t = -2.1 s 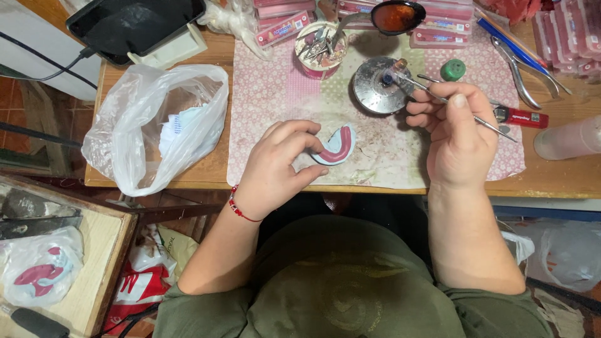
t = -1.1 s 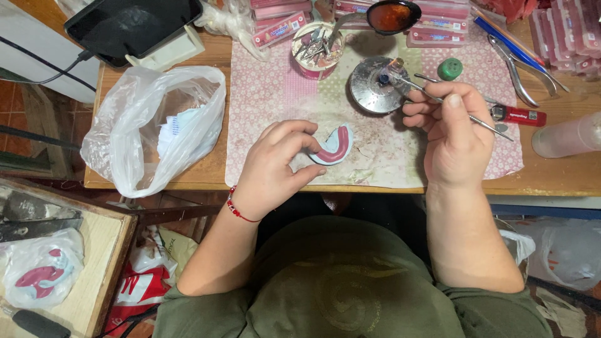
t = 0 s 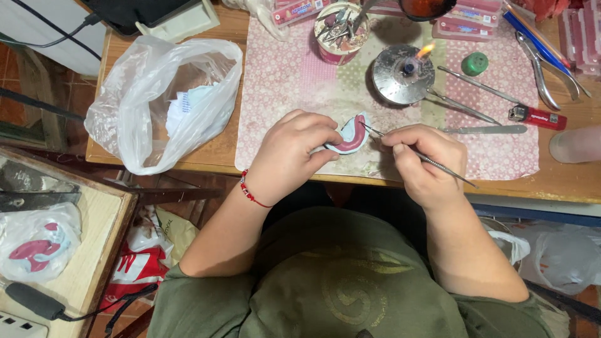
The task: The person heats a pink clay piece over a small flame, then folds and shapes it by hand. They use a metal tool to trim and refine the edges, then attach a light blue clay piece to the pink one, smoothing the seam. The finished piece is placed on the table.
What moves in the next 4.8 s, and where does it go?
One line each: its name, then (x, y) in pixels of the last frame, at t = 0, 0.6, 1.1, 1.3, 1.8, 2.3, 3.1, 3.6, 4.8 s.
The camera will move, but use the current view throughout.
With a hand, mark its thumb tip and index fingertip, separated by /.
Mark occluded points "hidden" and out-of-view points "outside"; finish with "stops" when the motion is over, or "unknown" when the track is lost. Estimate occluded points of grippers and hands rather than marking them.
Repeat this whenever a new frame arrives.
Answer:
dental cast with pink wax rim: (349, 135) (350, 135) (350, 134) (350, 134) (350, 138) (347, 139) (349, 138) (352, 138) (196, 150)
metal wax carving tool: (419, 155) (423, 164) (419, 175) (427, 161) (470, 108) (432, 170) (415, 186) (435, 180) hidden
left hand: (339, 153)/(339, 142) (342, 154)/(341, 144) (346, 155)/(342, 145) (345, 156)/(342, 145) (343, 164)/(338, 143) (345, 171)/(343, 108) (346, 169)/(349, 126) (343, 167)/(350, 125) (239, 163)/(214, 125)
right hand: (396, 144)/(387, 144) (401, 152)/(392, 157) (394, 163)/(386, 168) (402, 154)/(391, 156) (463, 94)/(448, 81) (405, 155)/(393, 155) (391, 169)/(377, 174) (425, 179)/(408, 172) (417, 124)/(410, 109)

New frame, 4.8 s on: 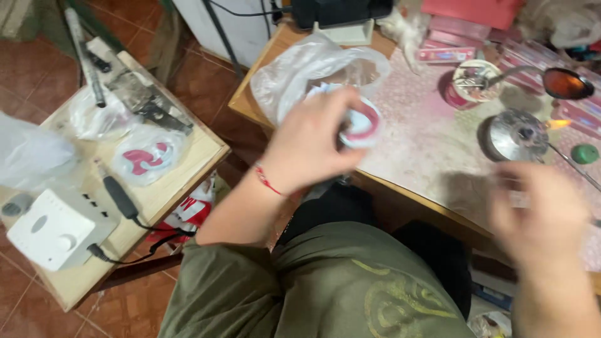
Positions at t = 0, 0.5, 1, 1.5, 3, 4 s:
dental cast with pink wax rim: (360, 123) (316, 112) (318, 95) (322, 83) (333, 97) (333, 97)
plain light blue dental cast: hidden (344, 108) (347, 94) (406, 100) (517, 221) (510, 217)
translucent white plastic bag: (315, 80) (309, 85) (303, 75) (320, 74) (339, 87) (339, 87)
left hand: (364, 149)/(363, 113) (317, 136)/(307, 103) (315, 115)/(309, 89) (359, 121)/(351, 92) (498, 236)/(533, 199) (498, 242)/(521, 192)
right hand: (509, 184)/(509, 168) (357, 97)/(354, 87) (350, 107)/(351, 86) (407, 108)/(431, 72) (515, 222)/(540, 209) (510, 223)/(532, 203)

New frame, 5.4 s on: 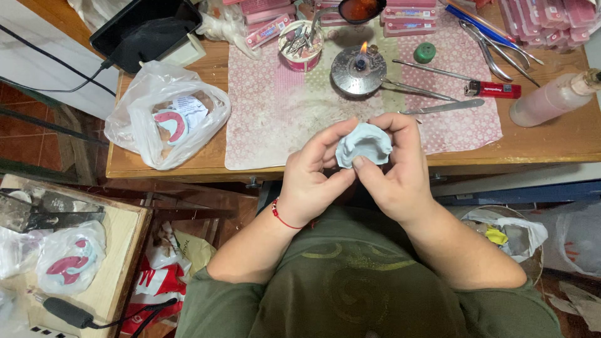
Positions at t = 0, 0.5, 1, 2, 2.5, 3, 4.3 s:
plain light blue dental cast: (363, 146) (363, 148) (348, 144) (326, 145) (339, 137) (362, 133) (363, 140)
waste bin with white liner: (504, 239) (504, 239) (504, 239) (504, 239) (504, 239) (504, 239) (509, 255)
left hand: (358, 170)/(351, 125) (362, 174)/(353, 123) (349, 160)/(338, 119) (320, 151)/(323, 129) (332, 137)/(323, 123) (358, 138)/(343, 106) (314, 182)/(316, 182)
right hand: (366, 159)/(377, 123) (371, 163)/(379, 129) (406, 153)/(397, 171) (369, 180)/(367, 146) (378, 178)/(385, 133) (469, 171)/(511, 141) (530, 279)/(541, 297)

